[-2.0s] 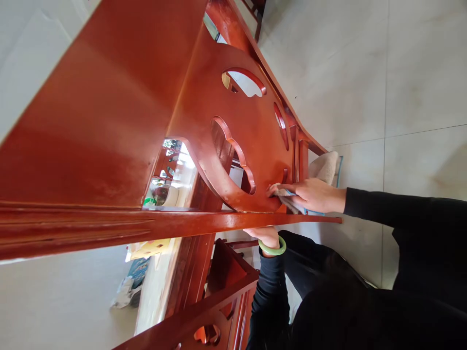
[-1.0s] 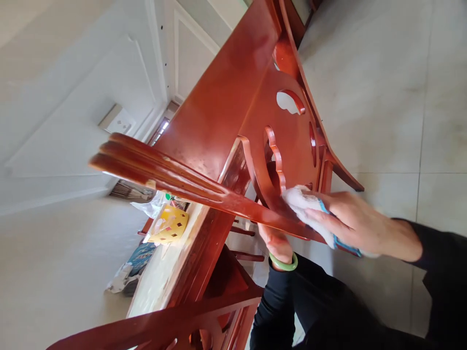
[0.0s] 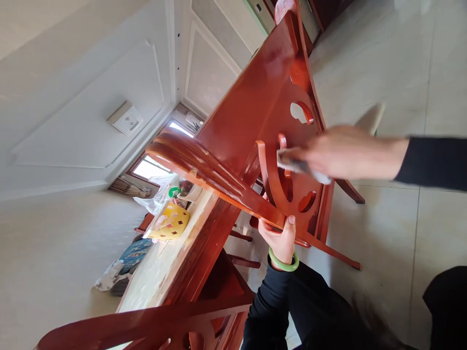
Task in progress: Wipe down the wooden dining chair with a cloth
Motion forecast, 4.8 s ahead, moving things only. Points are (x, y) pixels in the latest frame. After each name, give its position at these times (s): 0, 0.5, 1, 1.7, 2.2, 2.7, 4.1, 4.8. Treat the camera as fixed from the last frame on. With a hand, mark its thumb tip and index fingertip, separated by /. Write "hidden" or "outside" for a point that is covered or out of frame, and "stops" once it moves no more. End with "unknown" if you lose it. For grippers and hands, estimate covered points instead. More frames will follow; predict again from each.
white cloth with blue trim: (314, 165) (326, 234) (292, 157) (290, 184) (262, 207) hidden (176, 192) (226, 134)
left hand: (292, 212)/(268, 194) (291, 211)/(271, 197) (290, 211)/(274, 198) (292, 212)/(277, 199) (242, 200)/(217, 171) (233, 210)/(220, 174) (200, 239)/(196, 217) (220, 218)/(197, 212)
right hand: (304, 156)/(288, 159) (303, 202)/(287, 200) (281, 148)/(275, 135) (290, 185)/(277, 179) (252, 205)/(206, 140) unknown

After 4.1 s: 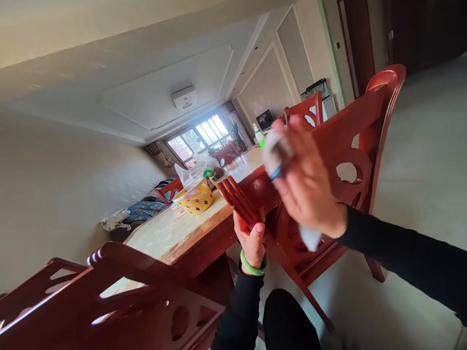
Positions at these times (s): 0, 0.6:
white cloth with blue trim: (285, 175) (324, 144)
left hand: (258, 223)/(251, 203) (275, 213)/(250, 199)
right hand: (278, 175)/(260, 140) (321, 133)/(311, 114)

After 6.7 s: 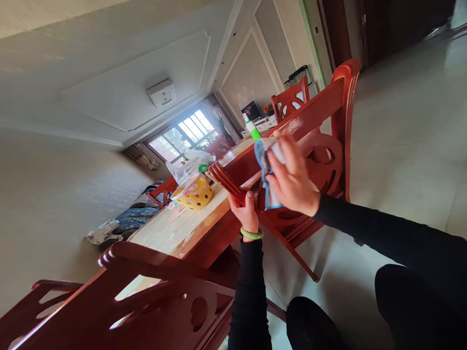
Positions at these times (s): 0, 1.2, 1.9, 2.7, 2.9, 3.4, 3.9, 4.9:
white cloth with blue trim: (269, 167) (330, 104) (337, 103) (326, 102) (302, 165) (340, 105) (340, 145) (330, 144)
right hand: (268, 177)/(256, 156) (327, 114)/(325, 91) (333, 109)/(327, 91) (316, 110)/(310, 90) (265, 172)/(252, 168) (333, 115)/(329, 97) (327, 132)/(324, 114) (320, 129)/(312, 115)

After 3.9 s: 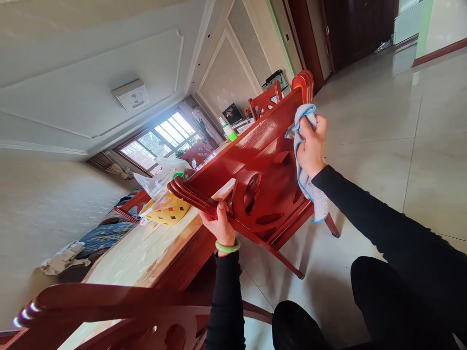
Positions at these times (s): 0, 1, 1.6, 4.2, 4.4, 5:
white cloth with blue trim: (306, 151) (297, 151) (285, 155) (259, 121) (295, 112) (267, 163)
right hand: (294, 139)/(290, 121) (286, 137)/(279, 123) (288, 142)/(278, 132) (239, 158)/(237, 133) (268, 132)/(274, 105) (245, 192)/(243, 177)

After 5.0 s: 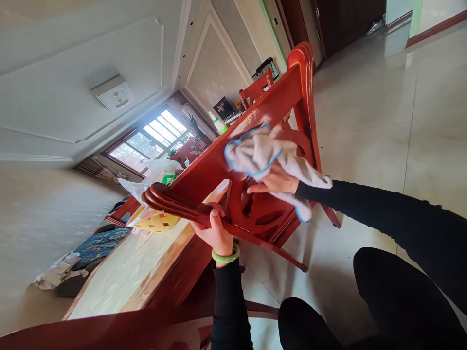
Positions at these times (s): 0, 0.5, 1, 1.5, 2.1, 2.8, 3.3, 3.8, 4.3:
white cloth with blue trim: (264, 157) (312, 159) (312, 133) (316, 161) (319, 141) (314, 95) (316, 170) hidden hidden
right hand: (242, 192)/(238, 175) (288, 171)/(295, 154) (284, 149)/(282, 129) (312, 166)/(310, 147) (309, 149)/(309, 133) (305, 108)/(307, 86) (319, 157)/(316, 148) unknown

